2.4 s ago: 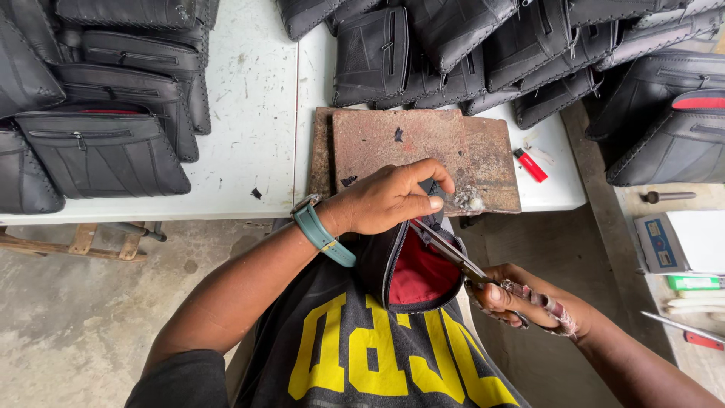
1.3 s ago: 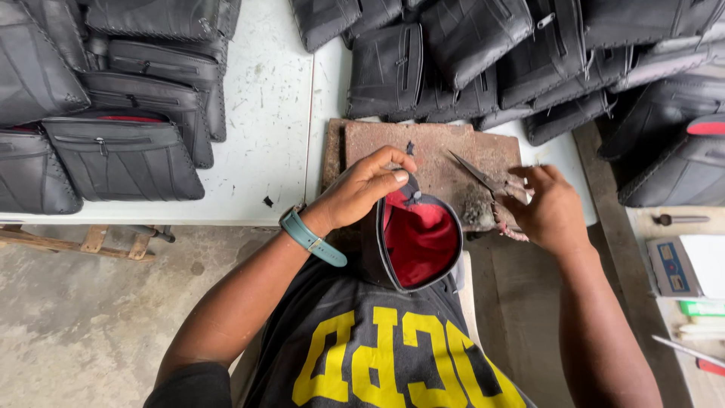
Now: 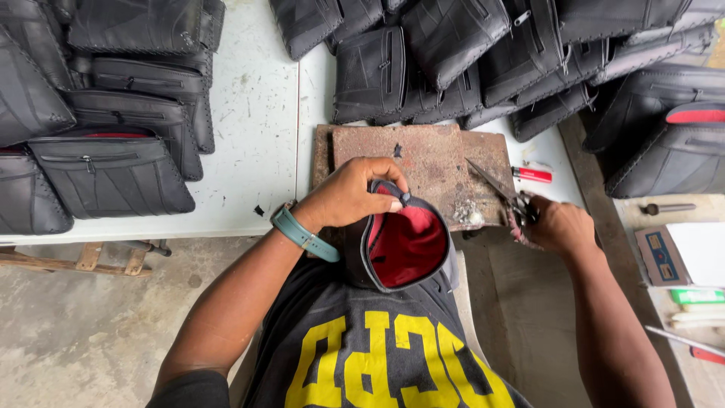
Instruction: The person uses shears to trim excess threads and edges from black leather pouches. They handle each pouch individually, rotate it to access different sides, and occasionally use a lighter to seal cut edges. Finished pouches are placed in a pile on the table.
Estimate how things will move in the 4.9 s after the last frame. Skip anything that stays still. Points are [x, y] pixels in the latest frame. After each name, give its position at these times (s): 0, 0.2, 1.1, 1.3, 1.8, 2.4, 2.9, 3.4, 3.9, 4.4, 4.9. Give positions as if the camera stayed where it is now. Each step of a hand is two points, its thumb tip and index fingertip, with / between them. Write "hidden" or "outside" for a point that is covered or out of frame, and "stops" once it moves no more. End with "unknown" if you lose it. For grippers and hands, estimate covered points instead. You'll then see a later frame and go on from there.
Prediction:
metal shears with wrapped handles: [511, 203] [544, 221] [475, 279] [477, 278] [537, 269] [506, 173] [521, 203] stops
black leather pouch with red lining: [399, 238] [397, 238] [412, 253] [413, 255] [404, 247] [431, 199] hidden [541, 43] hidden hidden [66, 24]
left hand: [399, 209]/[402, 195] [401, 208]/[403, 195] [421, 206]/[426, 207] [423, 207]/[427, 208] [412, 199]/[415, 201] [397, 179]/[404, 172] [456, 191]/[438, 130] [529, 161]/[555, 126] [363, 244]/[345, 172] [266, 175]/[279, 154] [138, 53]/[158, 53]
right hand: [524, 231]/[536, 209] [522, 251]/[526, 237] [487, 282]/[497, 314] [483, 285]/[495, 312] [513, 293]/[525, 288] [486, 213]/[510, 155] [488, 184]/[501, 181] [484, 176]/[467, 161] [453, 176]/[439, 159] [408, 313]/[387, 285] [416, 322]/[398, 315]

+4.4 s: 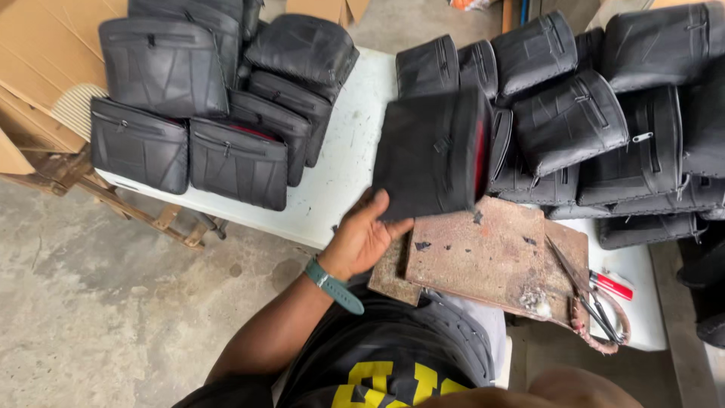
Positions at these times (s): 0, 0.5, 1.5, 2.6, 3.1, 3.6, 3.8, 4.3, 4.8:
metal shears with wrapped handles: [582, 290] [582, 290] [582, 290] [582, 290] [582, 290] [576, 287] [582, 294] [587, 307] [490, 337]
black leather pouch with red lining: [433, 154] [310, 53] [357, 77] stops
black leather zippered pouch: [547, 145] [547, 145] [478, 141] [486, 214] [443, 238] [429, 271] [425, 266] [419, 272] [426, 283]
left hand: [377, 196]/[392, 181] [300, 74]/[309, 77] [374, 149]/[372, 142] [442, 180]/[429, 149] [426, 218]/[436, 179] [441, 261]/[480, 234] [443, 245]/[467, 227] [456, 232]/[455, 224] [440, 282]/[474, 245]
right hand: [500, 349]/[488, 318] [496, 363]/[482, 350] [480, 164]/[508, 160] [484, 272]/[502, 280] [474, 355]/[463, 336] [573, 324]/[578, 303] [585, 319]/[601, 300] [567, 331]/[583, 323] [512, 351]/[486, 374]

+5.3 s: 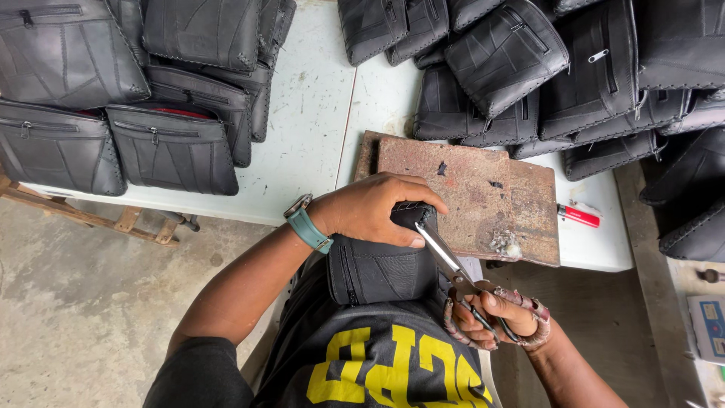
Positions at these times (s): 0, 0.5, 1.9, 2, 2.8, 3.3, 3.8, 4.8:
metal shears with wrapped handles: [467, 283] [474, 286] [489, 265] [489, 265] [501, 252] [509, 202] [480, 190] [495, 185]
black leather zippered pouch: [383, 256] [384, 257] [387, 257] [388, 257] [381, 250] [385, 239] [392, 205] [422, 219]
left hand: [417, 248]/[445, 213] [420, 247]/[447, 210] [414, 252]/[441, 214] [414, 252]/[441, 214] [408, 228]/[430, 186] [408, 209]/[411, 171] [381, 184]/[369, 136] [417, 202]/[420, 186]
right hand: [493, 295]/[476, 325] [497, 297]/[492, 324] [536, 279]/[517, 294] [526, 286]/[518, 291] [481, 285]/[490, 284] [485, 221]/[523, 231] [476, 204]/[494, 171] [427, 203]/[428, 195]

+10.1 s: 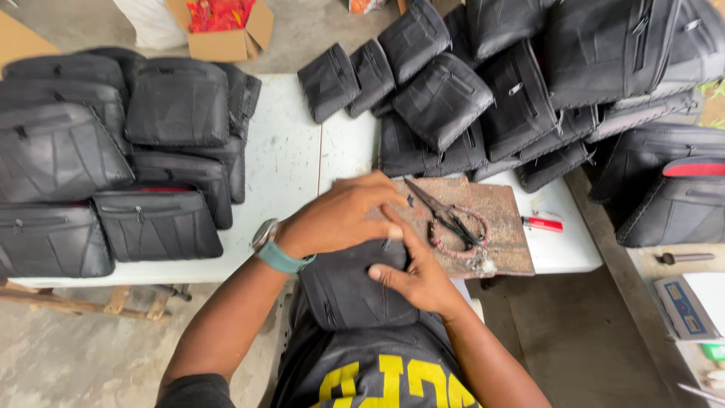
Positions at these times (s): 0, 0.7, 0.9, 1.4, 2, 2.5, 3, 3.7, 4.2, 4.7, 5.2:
black leather zippered pouch: [358, 278] [354, 240] [359, 239] [360, 241] [362, 244] [359, 241] [359, 240] [368, 243] stops
left hand: [398, 235]/[402, 219] [396, 230]/[390, 219] [397, 223]/[392, 214] [398, 222]/[394, 216] [395, 220]/[393, 214] [395, 232]/[393, 229] [385, 226]/[375, 223] [378, 223]/[378, 218] [389, 220]/[385, 214] stops
right hand: [370, 273]/[387, 205] [396, 239]/[410, 203] [395, 241]/[413, 204] [395, 242]/[415, 204] [397, 243]/[415, 205] [394, 241]/[415, 201] [395, 239]/[407, 198] [400, 231]/[405, 207] [397, 227]/[404, 206] stops

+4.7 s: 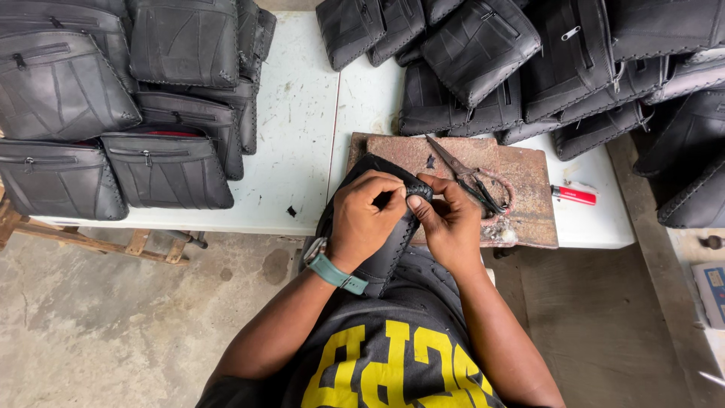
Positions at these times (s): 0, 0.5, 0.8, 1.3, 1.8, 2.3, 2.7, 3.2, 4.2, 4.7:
metal shears with wrapped handles: [468, 177] [468, 177] [468, 177] [468, 177] [468, 177] [468, 177] [468, 177] [471, 183] [460, 285] [464, 279]
black leather zippered pouch: [376, 224] [375, 225] [374, 223] [379, 241] [372, 234] [377, 225] [378, 228] [378, 232] [388, 242] [388, 242]
left hand: [403, 193]/[399, 187] [400, 195]/[395, 191] [396, 181]/[397, 178] [382, 193]/[371, 165] [382, 230]/[375, 175] [384, 222]/[365, 173] [369, 209]/[380, 160] [373, 210]/[398, 166] [399, 241]/[428, 186] [409, 239]/[432, 186]
right hand: [412, 201]/[421, 182] [411, 200]/[421, 181] [410, 197]/[418, 177] [411, 206]/[406, 177] [401, 254]/[408, 179] [407, 245]/[407, 195] [417, 236]/[413, 192] [492, 212]/[496, 190] [488, 294]/[466, 320] [494, 290]/[476, 319]

